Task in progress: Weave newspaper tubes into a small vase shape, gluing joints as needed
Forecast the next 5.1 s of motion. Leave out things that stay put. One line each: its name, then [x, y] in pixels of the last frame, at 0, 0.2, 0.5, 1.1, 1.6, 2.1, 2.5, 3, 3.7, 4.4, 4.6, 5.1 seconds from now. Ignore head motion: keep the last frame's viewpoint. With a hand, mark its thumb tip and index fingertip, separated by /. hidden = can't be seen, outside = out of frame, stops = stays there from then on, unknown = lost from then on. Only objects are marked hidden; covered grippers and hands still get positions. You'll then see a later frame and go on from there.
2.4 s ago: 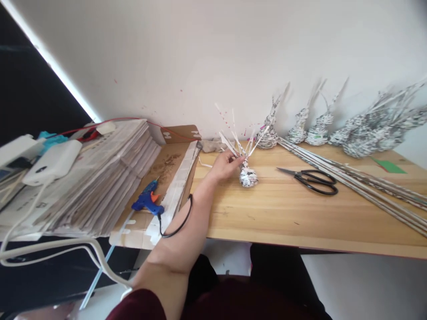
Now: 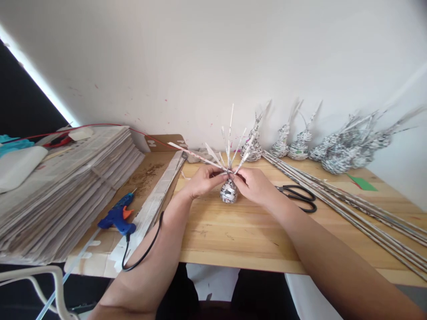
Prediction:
left hand: [232, 177]/[231, 180] [226, 163]/[225, 179] [227, 164]/[224, 177] [231, 166]/[224, 172] [228, 162]/[223, 165] [228, 162]/[223, 159] [227, 167]/[230, 164] [229, 167]/[226, 175] [230, 171]/[228, 171] [230, 172]/[229, 172] [229, 173]/[230, 171] [230, 176]/[231, 176]
right hand: [231, 175]/[234, 183] [231, 175]/[232, 182] [228, 174]/[233, 183] [229, 171]/[233, 180] [231, 168]/[233, 178] [231, 169]/[235, 179] [230, 171]/[236, 182] [226, 178]/[234, 186] [227, 179]/[232, 185] [229, 176]/[236, 186] [231, 174]/[232, 176] [233, 170]/[234, 173]

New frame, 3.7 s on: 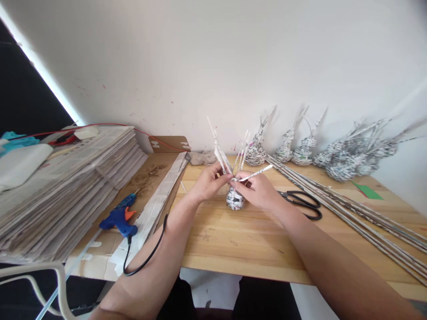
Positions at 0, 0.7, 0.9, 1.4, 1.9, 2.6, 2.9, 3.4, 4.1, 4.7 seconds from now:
partly woven newspaper vase with loose spokes: [235, 196] [238, 198] [237, 198] [240, 197] [239, 192] [240, 193] [240, 187] [237, 186] [237, 183] [232, 185]
left hand: [235, 175]/[233, 175] [235, 176]/[233, 176] [234, 178]/[234, 176] [235, 180]/[235, 180] [234, 175]/[233, 176] [232, 169]/[237, 169] [239, 175]/[237, 167] [235, 174]/[236, 168] [215, 162]/[214, 161] [227, 172]/[234, 170]
right hand: [232, 183]/[237, 189] [234, 180]/[240, 191] [236, 178]/[236, 180] [238, 175]/[238, 177] [244, 166]/[251, 165] [231, 184]/[235, 187] [238, 173]/[238, 176] [241, 168]/[245, 179] [243, 167]/[246, 176] [240, 171]/[243, 179]

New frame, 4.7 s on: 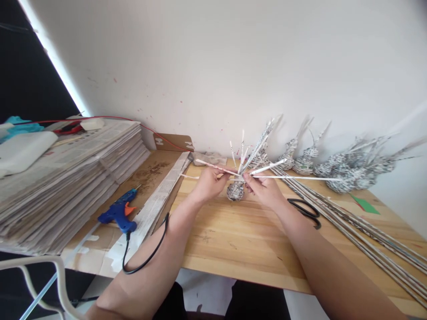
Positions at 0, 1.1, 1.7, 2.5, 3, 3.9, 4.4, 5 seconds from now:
partly woven newspaper vase with loose spokes: [236, 188] [237, 194] [246, 200] [236, 194] [231, 196] [236, 197] [233, 197] [232, 197]
left hand: [231, 175]/[238, 174] [239, 183]/[238, 185] [244, 180]/[240, 188] [241, 177]/[240, 179] [243, 177]/[240, 177] [241, 176]/[237, 177] [241, 176]/[236, 173] [236, 173]/[229, 168]
right hand: [244, 175]/[246, 183] [241, 182]/[244, 191] [249, 174]/[250, 186] [240, 179]/[243, 179] [239, 182]/[244, 182] [240, 176]/[246, 177] [238, 178]/[244, 178] [236, 179]/[241, 179]

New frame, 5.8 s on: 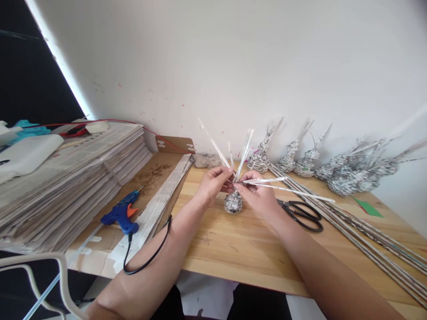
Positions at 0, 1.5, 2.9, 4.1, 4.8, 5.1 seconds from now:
partly woven newspaper vase with loose spokes: [234, 199] [233, 201] [237, 203] [241, 206] stops
left hand: [236, 169]/[233, 176] [236, 170]/[221, 166] [234, 175]/[234, 177] [236, 175]/[233, 178] [245, 185]/[238, 184] [246, 184]/[239, 183]
right hand: [235, 185]/[241, 183] [236, 181]/[238, 186] [238, 182]/[243, 185] [239, 180]/[243, 186] [242, 177]/[246, 183] [243, 176]/[247, 182]

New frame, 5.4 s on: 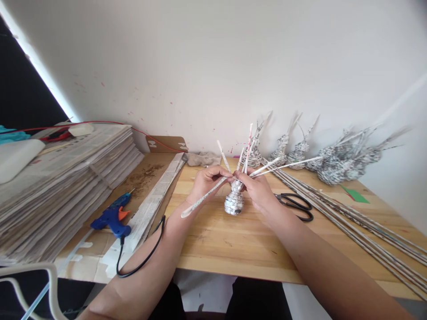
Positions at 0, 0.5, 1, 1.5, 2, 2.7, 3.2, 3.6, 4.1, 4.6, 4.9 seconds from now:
left hand: [235, 179]/[230, 178] [232, 177]/[228, 180] [233, 177]/[225, 180] [232, 180]/[226, 183] [232, 175]/[226, 177] [232, 177]/[224, 175] [234, 179]/[225, 179] [232, 178]/[227, 177] [229, 174]/[223, 171] [231, 176]/[229, 176] [227, 167]/[222, 171]
right hand: [234, 171]/[237, 177] [232, 172]/[236, 177] [230, 175]/[234, 178] [228, 176]/[230, 179] [236, 171]/[234, 173] [234, 176]/[233, 174] [231, 177]/[234, 177] [234, 172]/[237, 175] [231, 174]/[236, 176] stops

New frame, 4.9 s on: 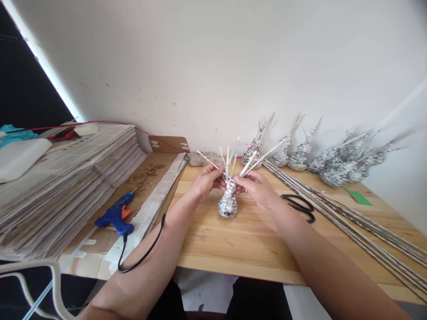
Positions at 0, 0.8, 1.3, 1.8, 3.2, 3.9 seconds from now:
partly woven newspaper vase with loose spokes: [228, 202] [230, 190] [229, 189] [230, 187] [229, 191] [228, 187]
left hand: [229, 168]/[224, 171] [228, 169]/[223, 171] [230, 171]/[223, 170] [220, 165]/[214, 166] [226, 176]/[223, 176] [224, 170]/[222, 162]
right hand: [232, 177]/[235, 181] [235, 175]/[235, 178] [236, 174]/[235, 179] [236, 172]/[236, 174] [225, 187]/[223, 184] [226, 184]/[224, 180]

